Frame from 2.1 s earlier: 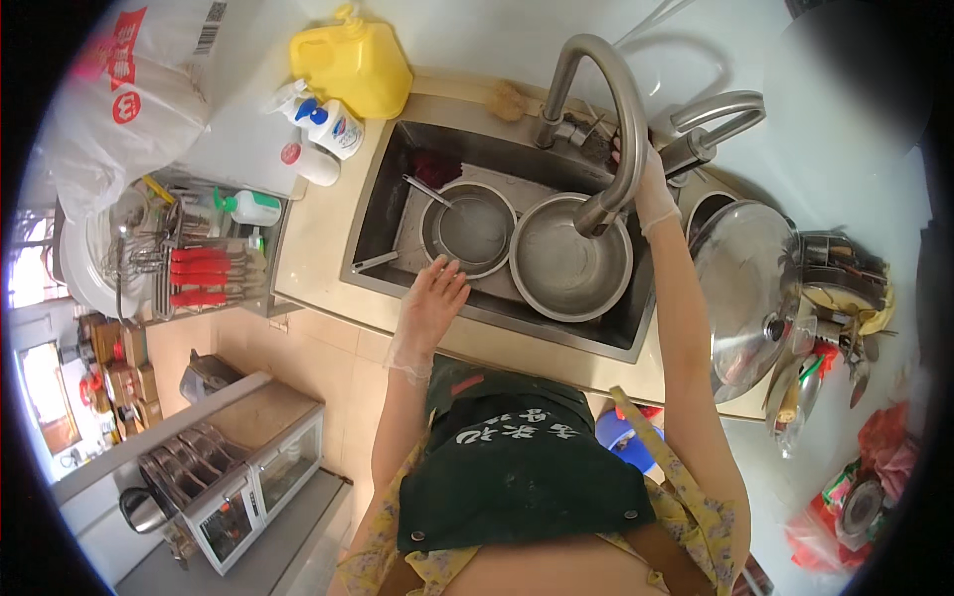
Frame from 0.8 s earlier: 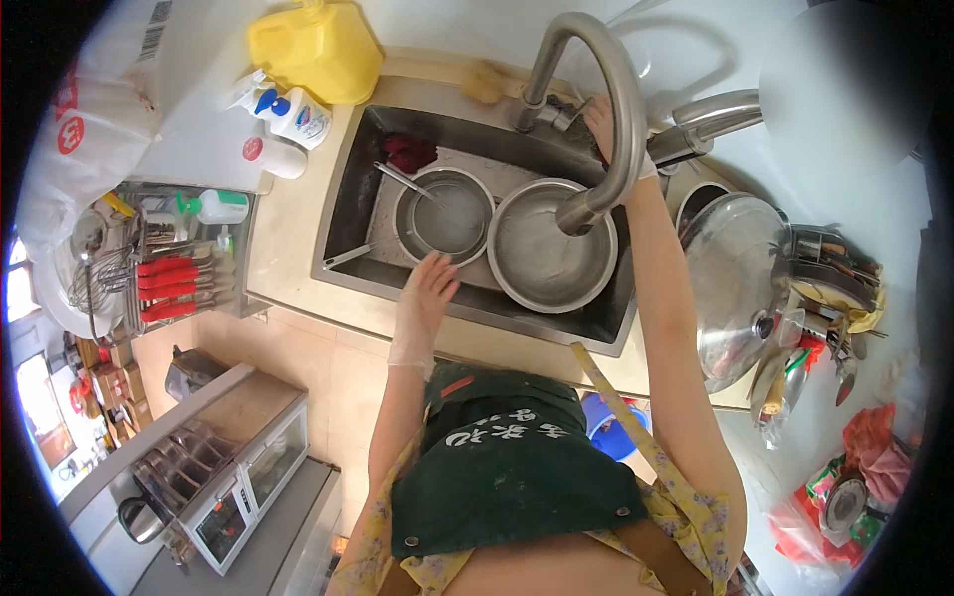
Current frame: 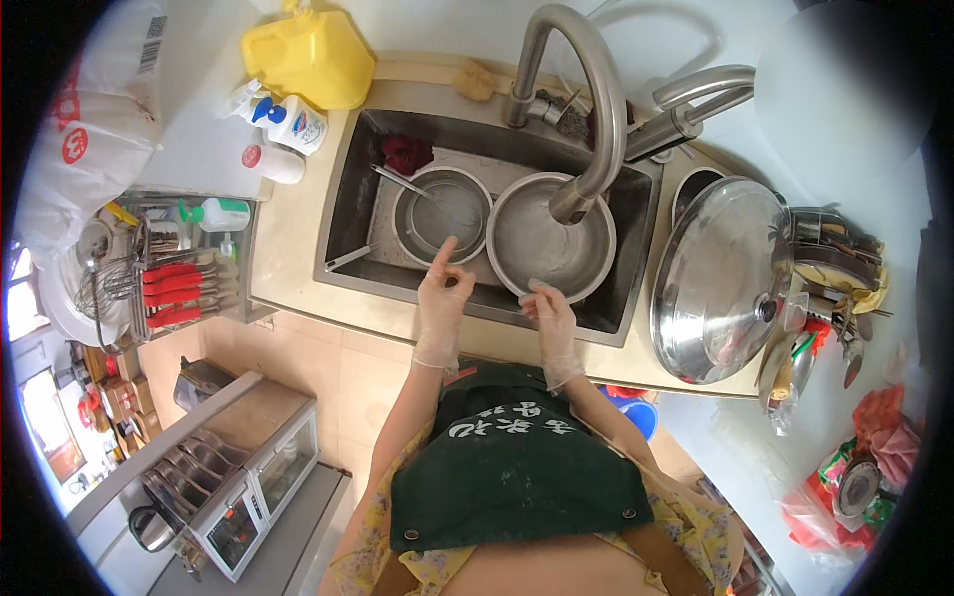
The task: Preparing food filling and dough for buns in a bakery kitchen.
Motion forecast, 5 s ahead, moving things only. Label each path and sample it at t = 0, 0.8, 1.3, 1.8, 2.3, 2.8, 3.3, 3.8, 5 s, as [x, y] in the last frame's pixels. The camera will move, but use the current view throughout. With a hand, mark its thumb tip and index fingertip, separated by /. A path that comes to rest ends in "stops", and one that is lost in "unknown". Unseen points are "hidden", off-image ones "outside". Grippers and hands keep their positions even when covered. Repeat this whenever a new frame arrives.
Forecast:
large steel basin: [550, 238] [550, 238] [550, 238] [550, 238] [550, 238] [550, 238] [550, 238] [537, 233] [343, 402]
steel faucet handle: [562, 109] [562, 109] [562, 109] [562, 109] [562, 109] [560, 114] [562, 104] [538, 113] hidden
left hand: [474, 279]/[457, 246] [454, 284]/[442, 263] [440, 295]/[435, 279] [400, 309]/[395, 294] [369, 332]/[363, 319] [374, 332]/[370, 319] [448, 268]/[441, 259] [500, 267]/[488, 260] [305, 442]/[297, 425]
right hand: [544, 297]/[535, 288] [566, 317]/[558, 308] [612, 167]/[612, 149] [580, 114]/[569, 96] [594, 126]/[574, 97] [581, 130]/[573, 102] [569, 115]/[562, 104] [591, 194]/[594, 193] [392, 353]/[391, 341]

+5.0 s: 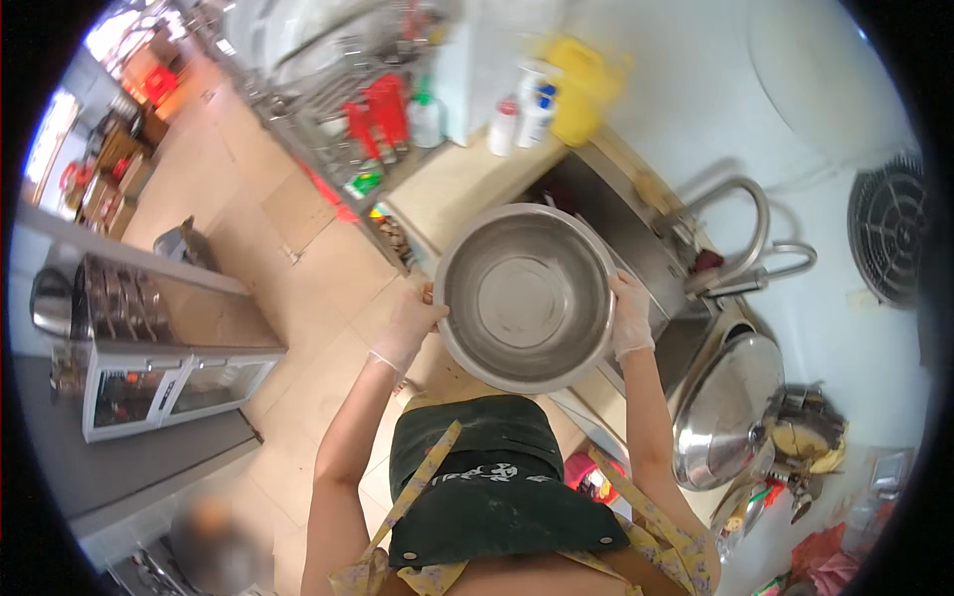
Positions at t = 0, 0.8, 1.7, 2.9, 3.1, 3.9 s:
large steel basin: [525, 298] [146, 238] [128, 96] outside outside outside
left hand: [447, 312]/[447, 293] [120, 279]/[121, 269] [109, 117]/[112, 115] outside outside outside
right hand: [609, 279]/[603, 275] [176, 185]/[178, 182] [148, 71]/[149, 71] outside outside outside

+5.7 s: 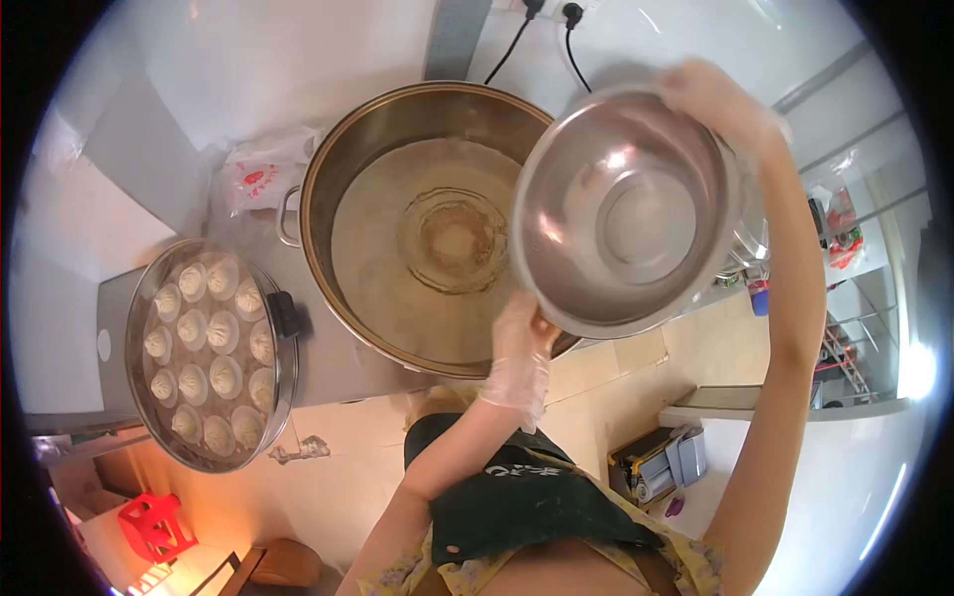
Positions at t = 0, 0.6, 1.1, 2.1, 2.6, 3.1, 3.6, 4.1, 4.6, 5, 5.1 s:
large steel basin: [626, 212] [789, 423] [773, 394] [825, 310] [825, 267] [821, 259] [821, 281] hidden hidden hidden hidden
left hand: [536, 296]/[545, 288] [747, 395]/[748, 384] [722, 339]/[717, 331] [799, 305]/[799, 304] [796, 281]/[794, 279] [791, 311]/[787, 310] [782, 370]/[778, 370] [766, 394]/[760, 394] [721, 454]/[714, 455] [672, 502]/[662, 502] [659, 510]/[648, 509]
right hand: [661, 103]/[660, 106] [733, 482]/[728, 480] [743, 440]/[741, 442] [801, 339]/[798, 340] [798, 284]/[796, 284] [799, 267]/[795, 268] [778, 319]/[777, 320] [798, 272]/[793, 274] [775, 216]/[758, 213] [831, 280]/[830, 269] [833, 306]/[833, 292]

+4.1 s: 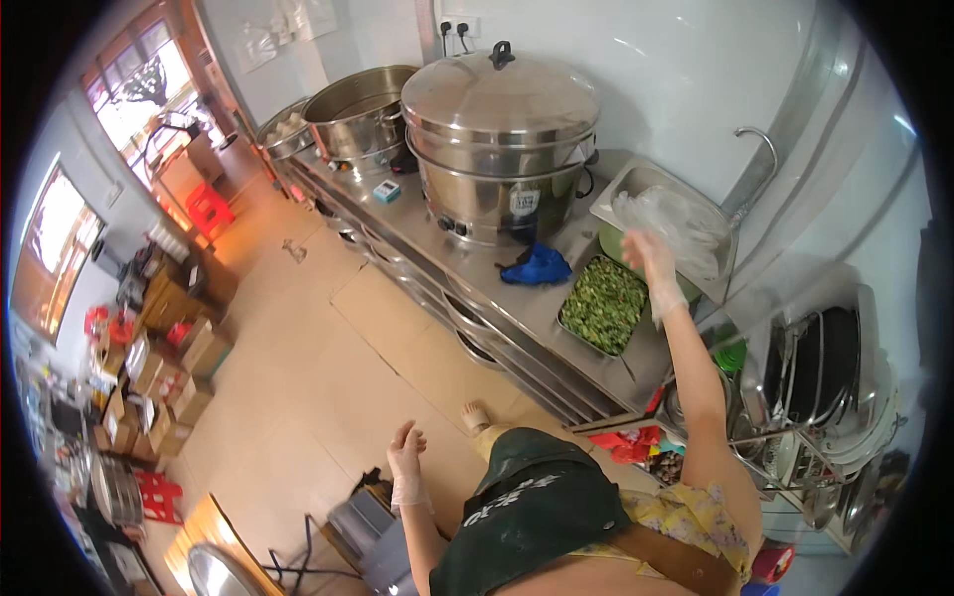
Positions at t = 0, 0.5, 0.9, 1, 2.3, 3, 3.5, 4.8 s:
steamer tray of buns: [289, 128] [289, 128] [289, 128] [289, 128] [293, 110] [281, 91] [272, 78] [264, 73]
left hand: [415, 435]/[414, 425] [299, 369]/[301, 369] [246, 258]/[251, 259] [244, 225]/[248, 226] [270, 107]/[269, 110] [265, 88]/[268, 89] [261, 78]/[264, 80] [258, 76]/[263, 79]
right hand: [637, 238]/[628, 243] [589, 126]/[594, 146] [426, 51]/[446, 47] [361, 53]/[374, 45] [309, 103]/[318, 107] [304, 83]/[308, 87] [297, 67]/[301, 69] [296, 63]/[301, 68]

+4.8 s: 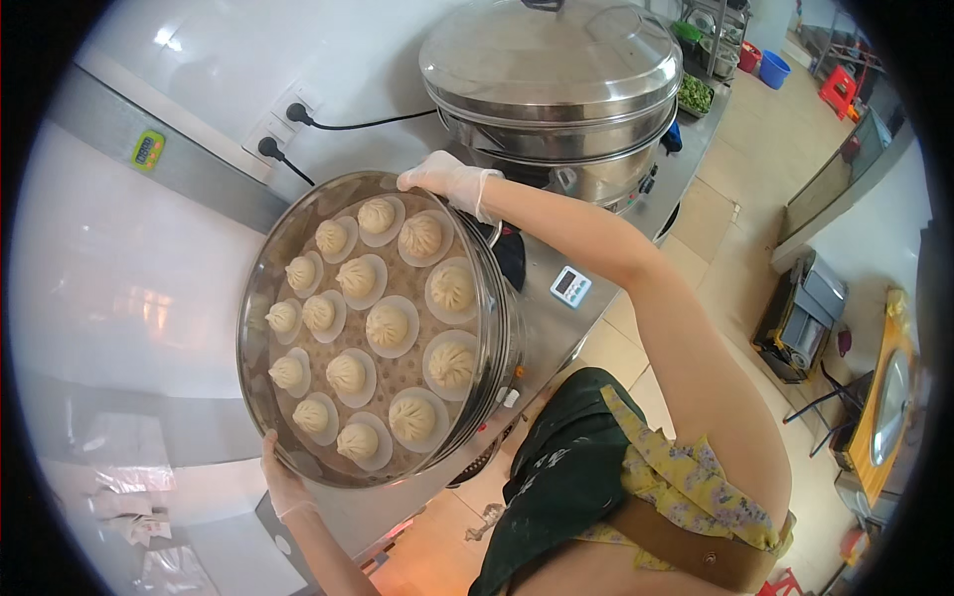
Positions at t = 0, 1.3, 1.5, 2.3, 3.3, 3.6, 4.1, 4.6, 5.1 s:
steamer tray of buns: [370, 328] [441, 370] stops
domed steel steamer lid: [890, 405] [890, 405] [890, 405] [878, 401] [798, 393] [514, 393] [400, 362] [393, 361] [346, 328]
left hand: [270, 437]/[281, 428] [558, 326]/[548, 302] [651, 308]/[640, 283] [700, 519]/[690, 516] [638, 589]/[632, 590] [657, 565]/[654, 565] [706, 526]/[707, 523] [696, 542]/[700, 540] [605, 546]/[606, 545]
right hand: [397, 186]/[408, 192] [790, 449]/[786, 455] [838, 451]/[832, 458] [898, 390]/[899, 396] [881, 373]/[904, 345] [452, 380]/[438, 305] [301, 342]/[295, 296] [311, 356]/[302, 310] [681, 270]/[679, 268]

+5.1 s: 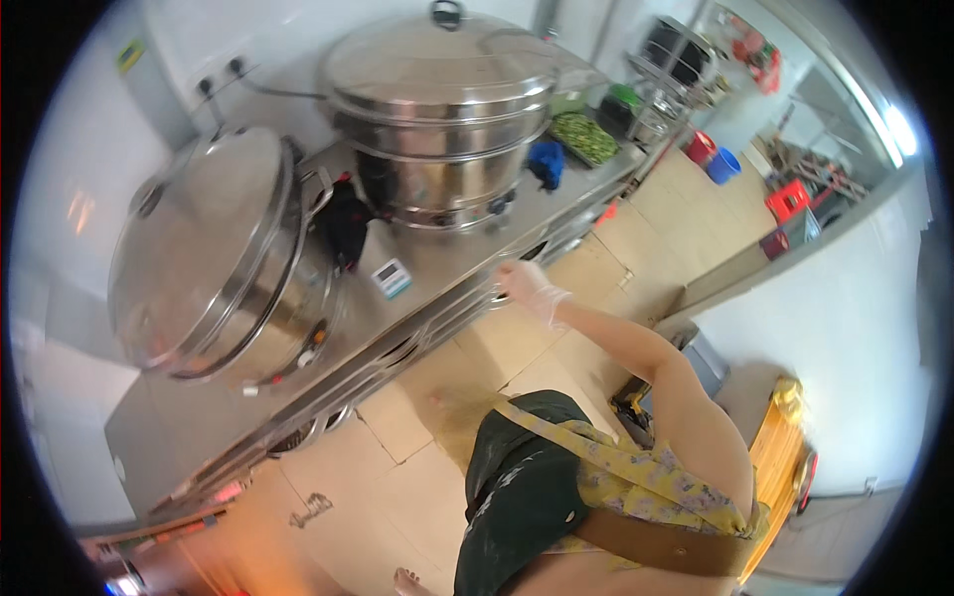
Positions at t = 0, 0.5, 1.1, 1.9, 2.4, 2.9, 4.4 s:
rectangular tray of chopped green filling: [583, 137] [583, 137] [577, 132] [609, 154] [692, 246] [771, 451] outside
left hand: [395, 564]/[397, 563] [459, 378]/[456, 380] [552, 132]/[552, 139] [585, 127]/[571, 141] [671, 202]/[668, 217] [778, 404]/[764, 416] outside
right hand: [493, 281]/[494, 280] [619, 177]/[617, 182] [597, 166]/[598, 168] [621, 194]/[613, 194] [687, 297]/[677, 297] [729, 485]/[725, 477] outside

